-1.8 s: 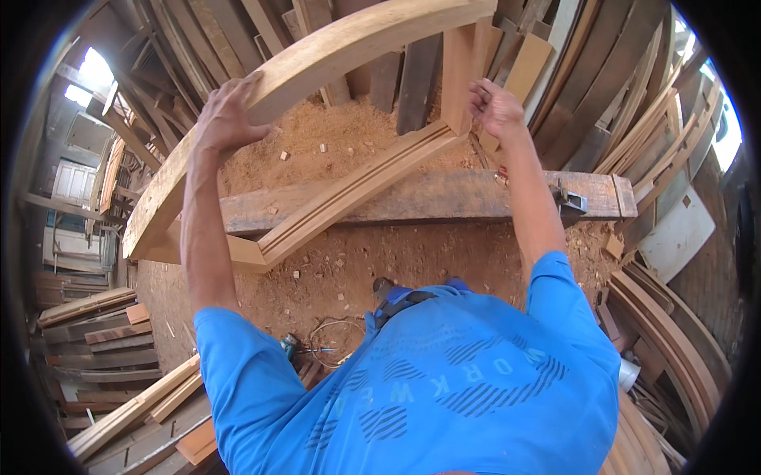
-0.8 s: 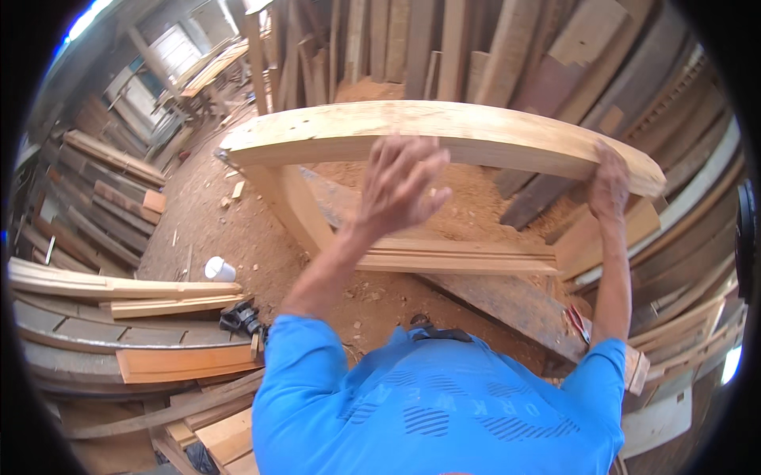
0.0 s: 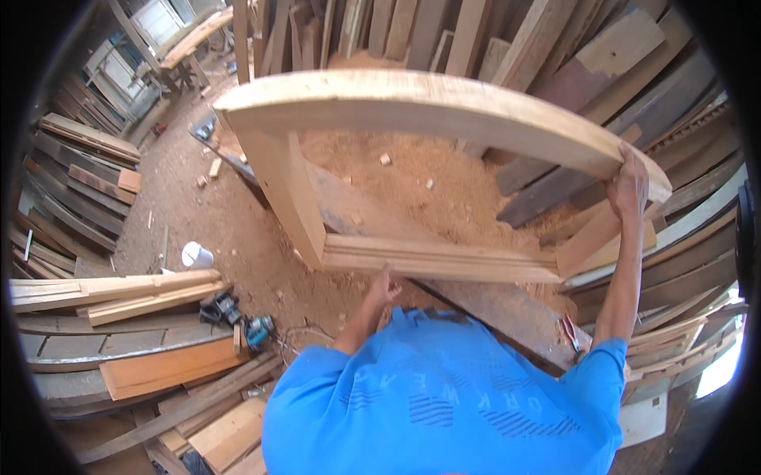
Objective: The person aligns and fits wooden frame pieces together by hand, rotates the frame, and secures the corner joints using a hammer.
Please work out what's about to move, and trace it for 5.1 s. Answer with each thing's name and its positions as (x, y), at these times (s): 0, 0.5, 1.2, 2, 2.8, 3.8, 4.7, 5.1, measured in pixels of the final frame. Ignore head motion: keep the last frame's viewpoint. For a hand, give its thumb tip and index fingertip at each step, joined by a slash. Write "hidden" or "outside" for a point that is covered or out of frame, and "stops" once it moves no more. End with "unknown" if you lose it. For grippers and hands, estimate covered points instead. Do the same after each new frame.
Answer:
rectangular wooden frame: (428, 184) (437, 181) (436, 249) (428, 265) (461, 261) (440, 273) (415, 268) (404, 267)
left hand: (389, 261)/(390, 269) (391, 258)/(388, 261) (365, 316)/(357, 319) (357, 316)/(359, 316) (408, 320)/(403, 322) (385, 320)/(359, 317) (395, 354)/(362, 346) (342, 343)/(316, 328)
right hand: (616, 174)/(624, 144) (591, 137)/(590, 114) (541, 204)/(541, 193) (542, 269)/(552, 256) (535, 343)/(534, 345) (498, 368)/(503, 362) (541, 278)/(557, 259) (516, 329)/(518, 317)

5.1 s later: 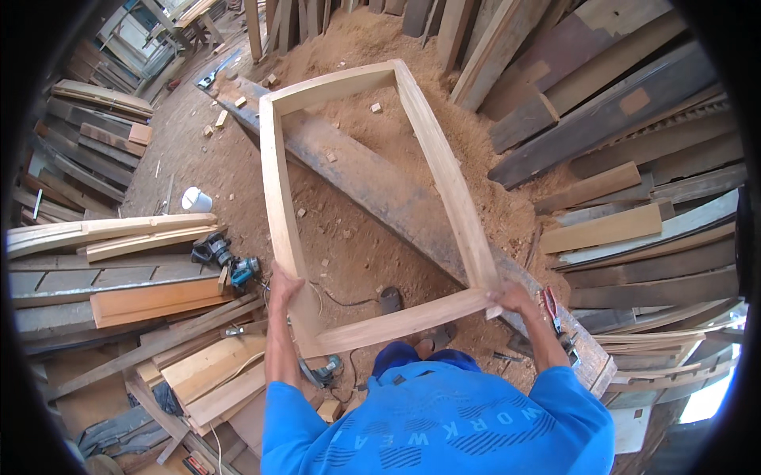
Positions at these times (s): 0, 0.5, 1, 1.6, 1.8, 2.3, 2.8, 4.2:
rectangular wooden frame: (371, 208) (353, 194) (349, 192) (339, 206) (346, 211) (329, 220) (321, 208) (393, 207)
left hand: (302, 280)/(280, 264) (262, 242)/(247, 226) (257, 234)/(238, 221) (356, 328)/(375, 332) (364, 321)/(374, 327) (296, 327)/(304, 318) (267, 329)/(278, 321) (254, 224)/(241, 216)
right hand: (489, 292)/(494, 280) (427, 324)/(435, 333) (428, 234)/(452, 217) (419, 222)/(440, 209) (427, 219)/(442, 218) (391, 258)/(401, 262) (420, 197)/(409, 177) (431, 293)/(435, 282)

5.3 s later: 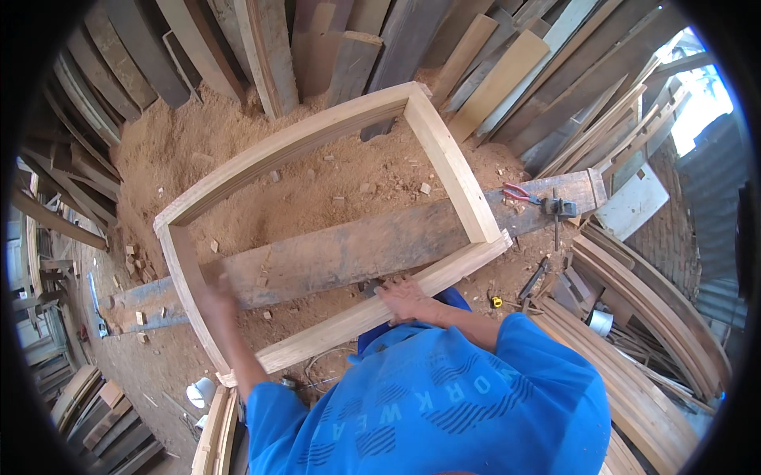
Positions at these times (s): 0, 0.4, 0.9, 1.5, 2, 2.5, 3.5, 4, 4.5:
rectangular wooden frame: (333, 232) (331, 237) (343, 239) (359, 245) (383, 246) (378, 235) (352, 241) (370, 238) (414, 245)
left hand: (235, 278)/(213, 278) (399, 306)/(387, 281) (395, 337)/(382, 310) (480, 296)/(454, 272) (461, 289)/(456, 287) (476, 294)/(466, 291) (482, 300)/(462, 273) (455, 187)/(437, 161) (464, 194)/(455, 166)
right hand: (395, 321)/(384, 287) (473, 213)/(496, 195) (477, 267)/(496, 252) (502, 263)/(506, 257) (514, 262)/(514, 257) (550, 206)/(561, 203) (466, 261)/(479, 244) (472, 268)/(482, 250) (493, 281)/(492, 277)

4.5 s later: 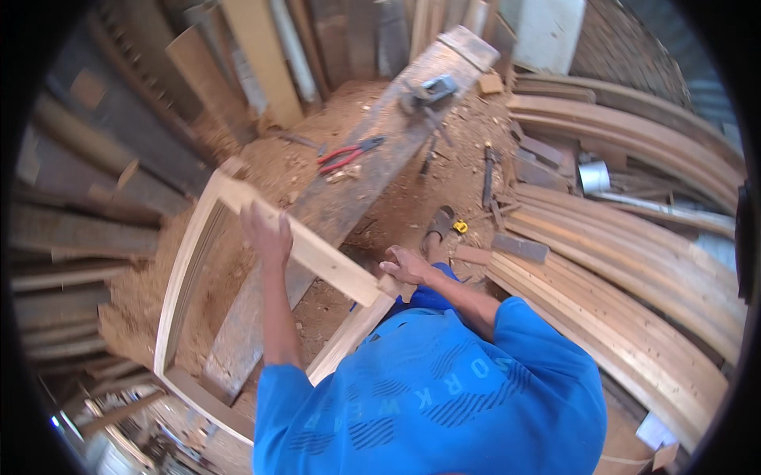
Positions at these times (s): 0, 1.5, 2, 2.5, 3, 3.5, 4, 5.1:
rectangular wooden frame: (264, 306) (273, 291) (254, 315) (240, 317) (248, 330) (257, 336) (261, 336) (251, 315)
left hand: (284, 216)/(253, 204) (326, 258)/(286, 259) (340, 253)/(295, 255) (341, 256)/(300, 259) (344, 249)/(303, 255) (367, 281)/(347, 280) (372, 282)/(357, 283) (372, 290)/(376, 280)
right hand: (385, 264)/(391, 252) (500, 171)/(446, 162) (689, 205)/(535, 146) (326, 128)/(325, 131) (301, 246)/(275, 220) (296, 235)/(278, 206) (324, 247)/(303, 221) (422, 246)/(426, 245)

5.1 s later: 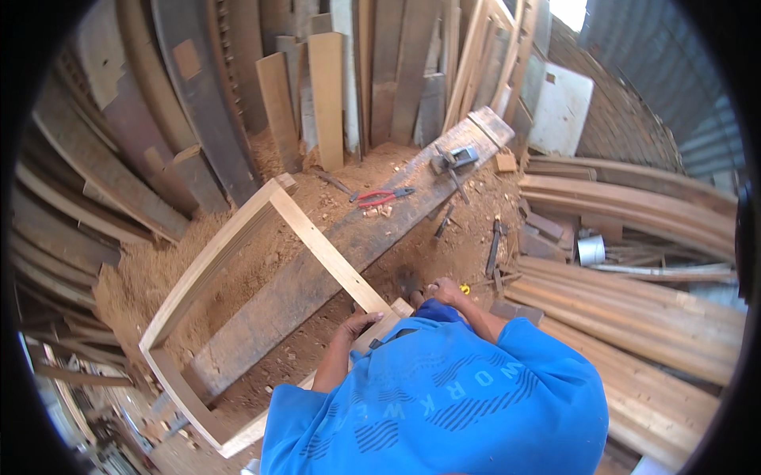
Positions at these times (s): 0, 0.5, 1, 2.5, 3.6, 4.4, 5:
rectangular wooden frame: (264, 315) (277, 319) (282, 317) (259, 318) (275, 318) (255, 309) (265, 315)
red-handled pliers: (383, 197) (383, 197) (383, 197) (378, 198) (488, 253) hidden hidden
left hand: (379, 315)/(383, 312) (375, 316)/(380, 322) (367, 320)/(360, 315) (366, 324)/(355, 328) (360, 325)/(348, 323) (342, 265)/(318, 269) (353, 274)/(326, 283)
right hand: (428, 287)/(430, 289) (433, 314)/(435, 317) (453, 302)/(454, 307) (392, 204)/(394, 187) (474, 274)/(481, 275) (380, 237)/(376, 228) (353, 182)/(354, 185)

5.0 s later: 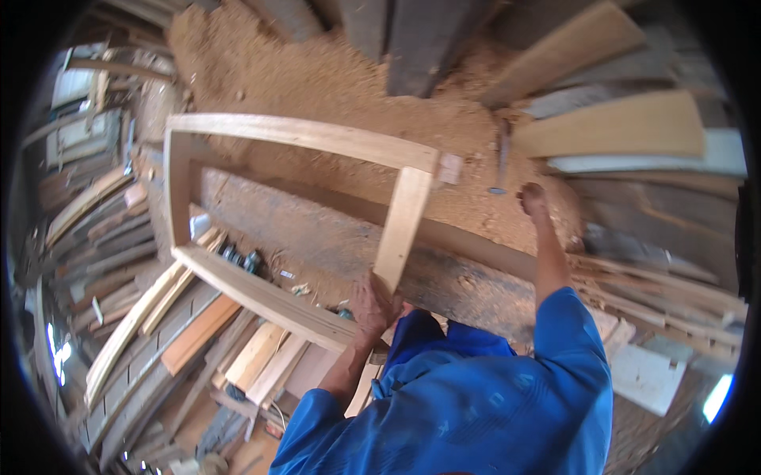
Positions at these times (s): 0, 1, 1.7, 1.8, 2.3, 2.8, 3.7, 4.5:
rectangular wooden frame: (295, 226) (314, 219) (273, 244) (276, 253) (274, 252) (276, 259) (278, 224) (279, 225)
hammer: (501, 160) hidden (485, 292) (471, 296) hidden hidden hidden (463, 333)
left hand: (397, 290)/(372, 268) (411, 295)/(387, 263) (402, 339)/(371, 323) (402, 343)/(371, 328) (368, 318)/(344, 313) (388, 317)/(372, 312) (338, 300)/(336, 292) (328, 291)/(332, 287)
right hand: (526, 187)/(523, 190) (495, 201)/(499, 201) (499, 293)/(512, 271) (486, 290)/(498, 265) (390, 306)/(375, 282) (386, 306)/(377, 285) (371, 299)/(378, 278) (362, 276)/(374, 266)

